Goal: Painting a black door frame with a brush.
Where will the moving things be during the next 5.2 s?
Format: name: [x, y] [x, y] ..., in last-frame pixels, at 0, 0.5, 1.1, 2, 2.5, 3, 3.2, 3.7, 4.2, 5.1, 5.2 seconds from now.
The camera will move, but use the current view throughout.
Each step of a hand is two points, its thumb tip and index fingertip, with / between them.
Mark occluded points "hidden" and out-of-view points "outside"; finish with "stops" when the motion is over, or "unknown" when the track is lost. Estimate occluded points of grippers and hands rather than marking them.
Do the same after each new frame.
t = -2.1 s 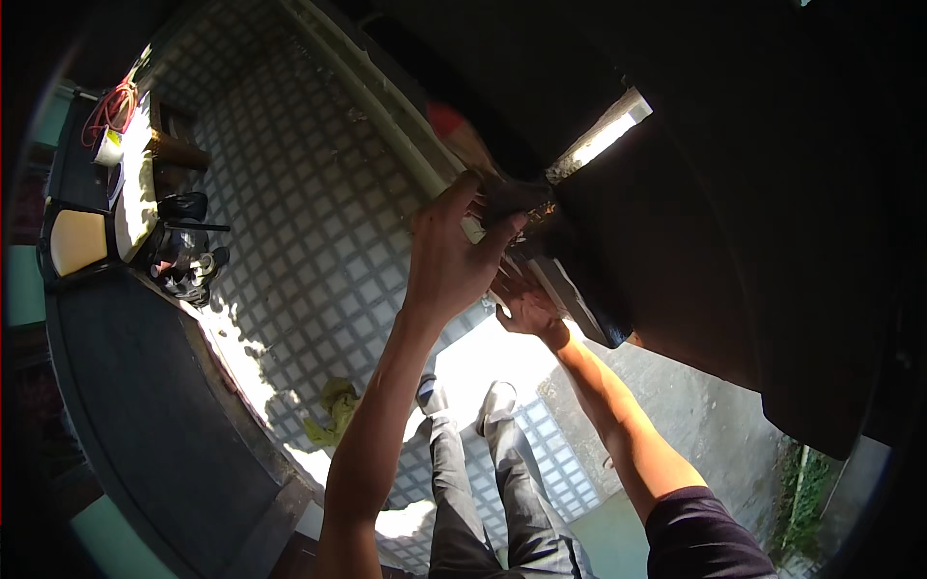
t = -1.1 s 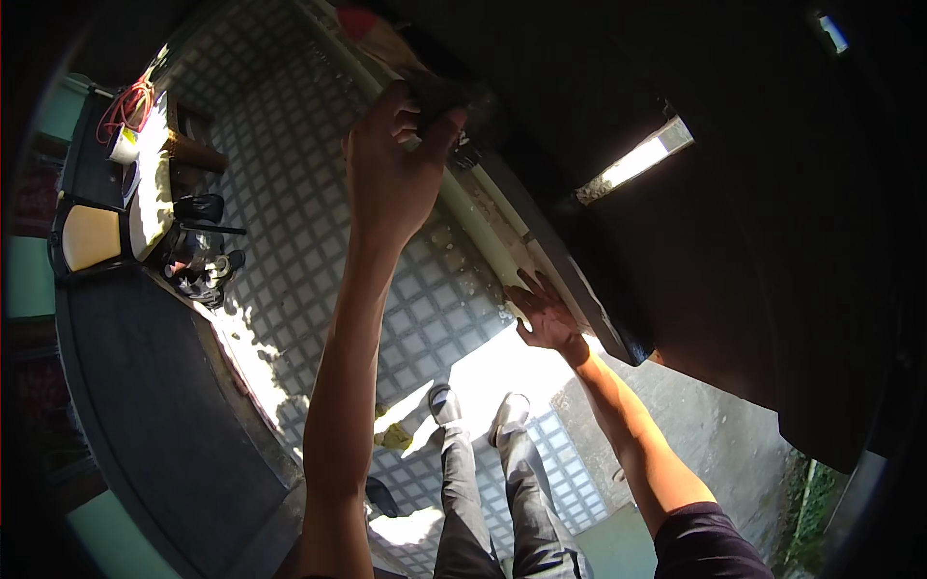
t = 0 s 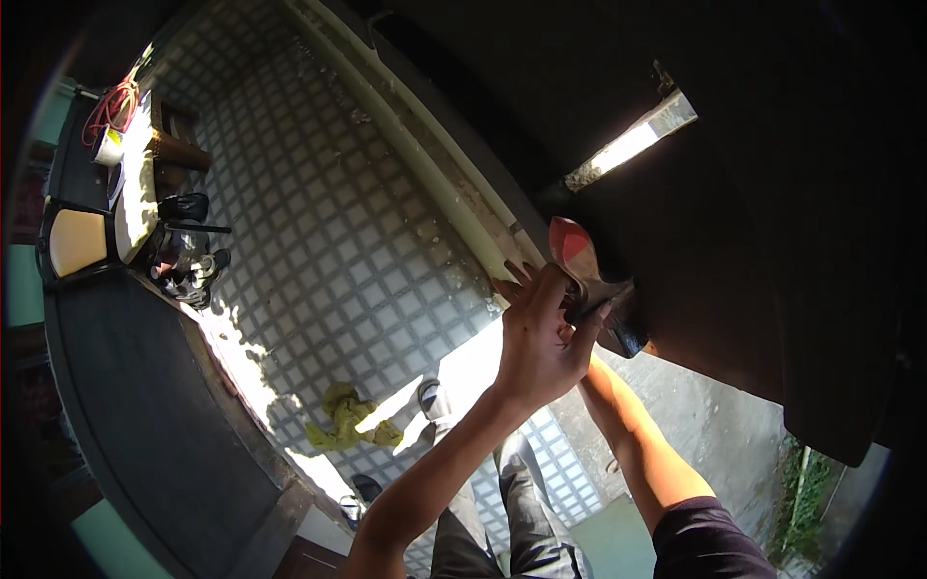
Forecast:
paintbrush with red-tipped wooden handle: [591, 285] [511, 186] [524, 177] [356, 185] [418, 136] [484, 132] [456, 77] [460, 135] [369, 31] [305, 266] [297, 299]
left hand: [606, 308]/[585, 282] [545, 209]/[524, 193] [532, 190]/[515, 177] [374, 198]/[356, 192] [421, 155]/[407, 128] [486, 153]/[473, 115] [458, 95]/[446, 70] [464, 141]/[451, 121] [388, 40]/[376, 37] [318, 271]/[303, 268] [309, 305]/[294, 301]
right hand: [517, 306]/[502, 279] [521, 311]/[510, 272] [518, 315]/[506, 281] [525, 322]/[512, 289] [482, 243]/[472, 224] [475, 206]/[468, 186] [463, 230]/[468, 195] [441, 222]/[437, 203] [461, 238]/[458, 205] [464, 229]/[457, 199] [442, 255]/[432, 235]

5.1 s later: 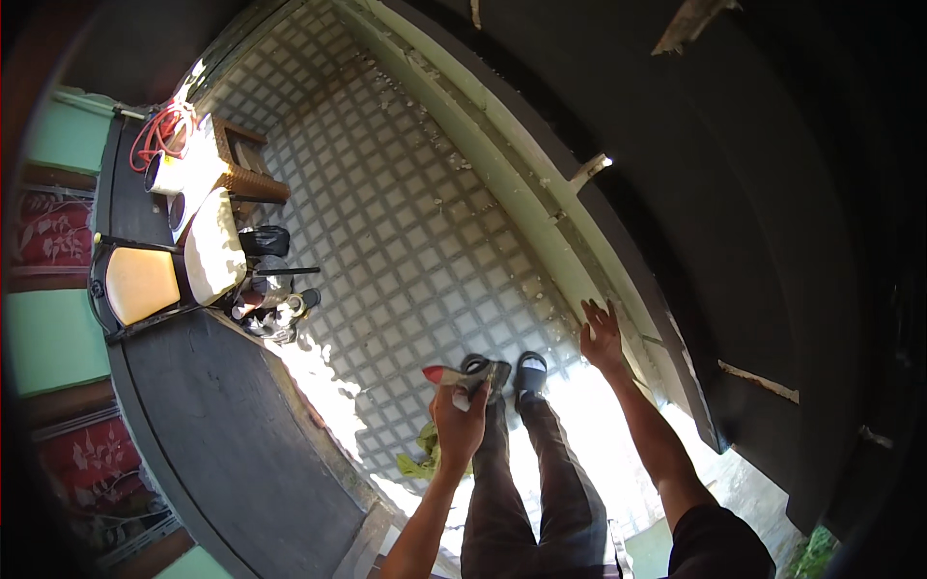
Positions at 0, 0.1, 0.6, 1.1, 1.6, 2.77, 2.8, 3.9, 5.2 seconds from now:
paintbrush with red-tipped wooden handle: [472, 381] [462, 407] [355, 449] [234, 362] [216, 167] [476, 217] [480, 217] [526, 103] [523, 125]
left hand: [486, 386]/[471, 383] [476, 413]/[459, 409] [374, 446]/[362, 444] [257, 371]/[252, 366] [210, 207]/[216, 198] [401, 84]/[446, 70] [410, 82]/[456, 71] [424, 66]/[465, 61] [424, 65]/[458, 60]
right hand: [587, 326]/[584, 300] [573, 353]/[566, 336] [399, 478]/[361, 438] [245, 403]/[225, 345] [212, 214]/[216, 163] [464, 200]/[487, 217] [474, 200]/[495, 218] [494, 98]/[518, 91] [520, 134]/[554, 115]

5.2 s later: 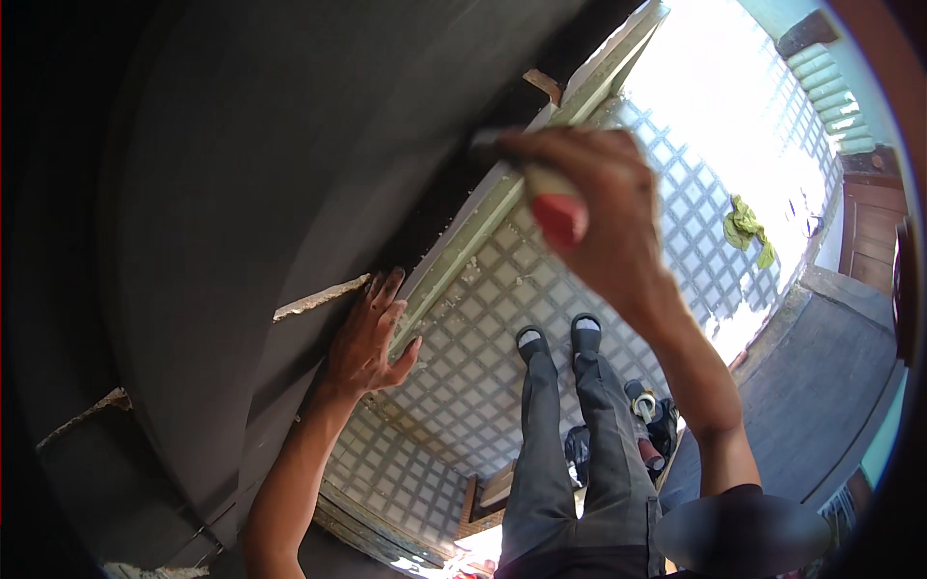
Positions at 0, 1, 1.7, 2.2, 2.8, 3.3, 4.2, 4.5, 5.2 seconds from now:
paintbrush with red-tipped wooden handle: [533, 177] [537, 196] [478, 203] [579, 173] [644, 224] [584, 111] [420, 282] [504, 160] [592, 74]
right hand: [545, 179]/[511, 138] [551, 184]/[521, 150] [517, 191]/[479, 169] [561, 192]/[554, 155] [609, 230]/[623, 207] [597, 133]/[566, 87] [436, 289]/[422, 247] [513, 179]/[505, 152] [587, 94]/[580, 62]

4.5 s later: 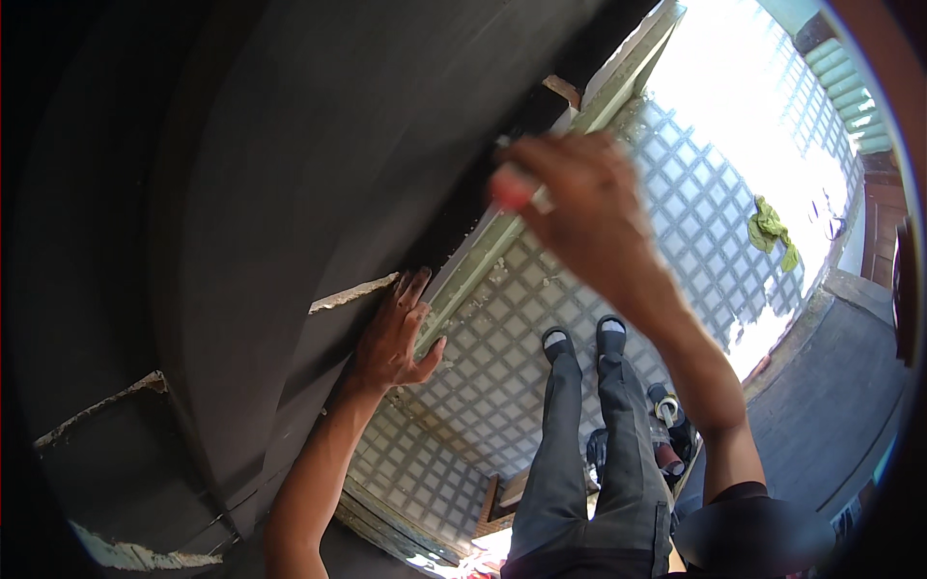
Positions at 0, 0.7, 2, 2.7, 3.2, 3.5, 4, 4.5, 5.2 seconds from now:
paintbrush with red-tipped wooden handle: [516, 169] [594, 85] [433, 279] [495, 233] [555, 166] [435, 305] [455, 257] [466, 256] [460, 308]
right hand: [525, 187]/[516, 162] [590, 104]/[583, 74] [461, 274]/[446, 239] [496, 242]/[472, 211] [570, 191]/[540, 149] [457, 309]/[428, 285] [475, 252]/[460, 236] [481, 254]/[456, 243] [481, 302]/[452, 291]

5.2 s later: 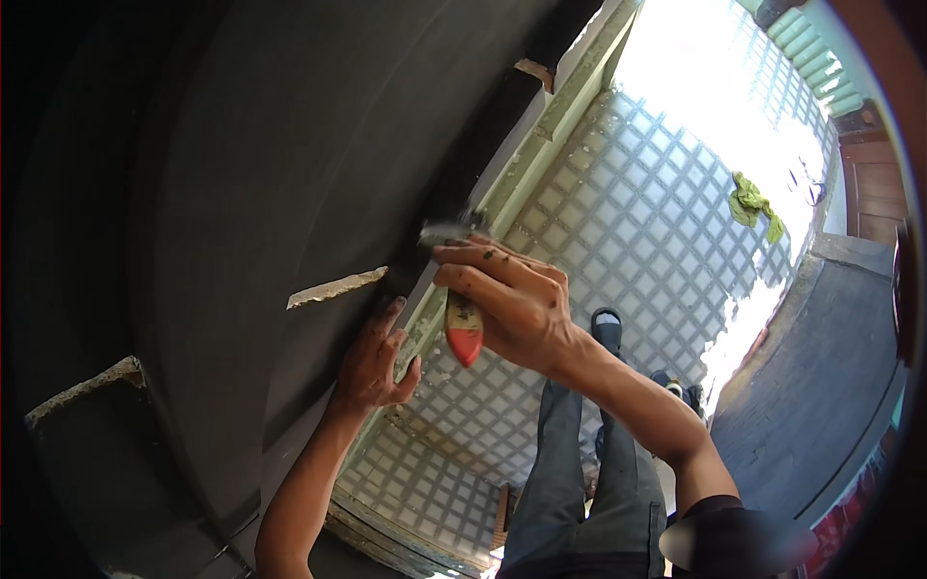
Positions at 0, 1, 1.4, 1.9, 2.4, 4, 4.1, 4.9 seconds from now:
paintbrush with red-tipped wooden handle: [461, 287] [484, 212] [517, 253] [558, 210] [517, 279] [533, 249] [500, 303] [527, 246]
right hand: [482, 281]/[451, 268] [495, 218]/[472, 199] [496, 265]/[499, 255] [540, 197]/[568, 186] [502, 267]/[525, 263] [519, 262]/[516, 248] [491, 315]/[486, 300] [505, 271]/[509, 264]

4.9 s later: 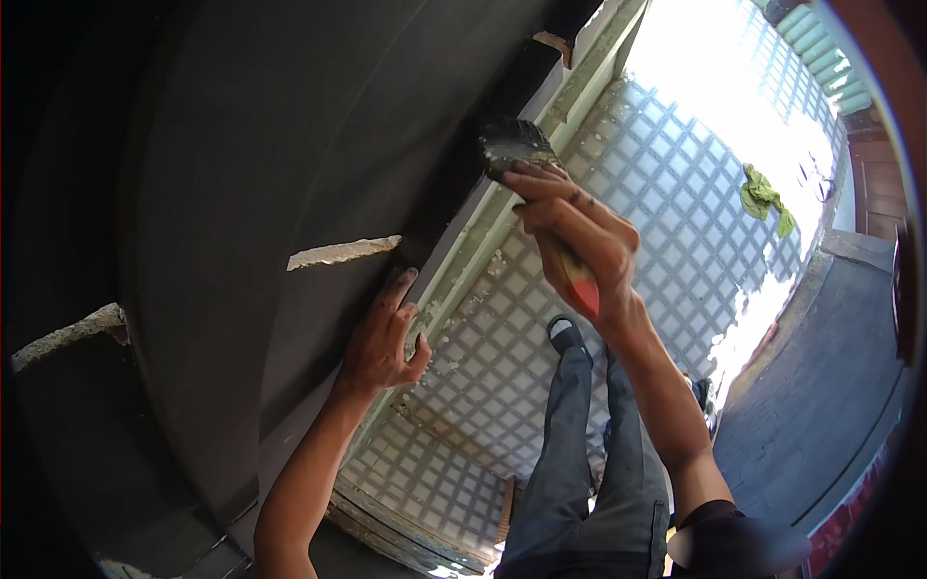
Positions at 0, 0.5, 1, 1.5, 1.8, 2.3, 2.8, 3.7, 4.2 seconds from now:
paintbrush with red-tipped wooden handle: [543, 217] [533, 210] [533, 217] [542, 222] [543, 208] [504, 282] [496, 308] [489, 306] [508, 238]
right hand: [521, 243]/[526, 235] [526, 227]/[524, 214] [531, 233]/[518, 217] [541, 228]/[527, 214] [538, 222]/[525, 203] [499, 296]/[495, 289] [476, 330]/[482, 318] [484, 314]/[481, 306] [505, 252]/[493, 242]

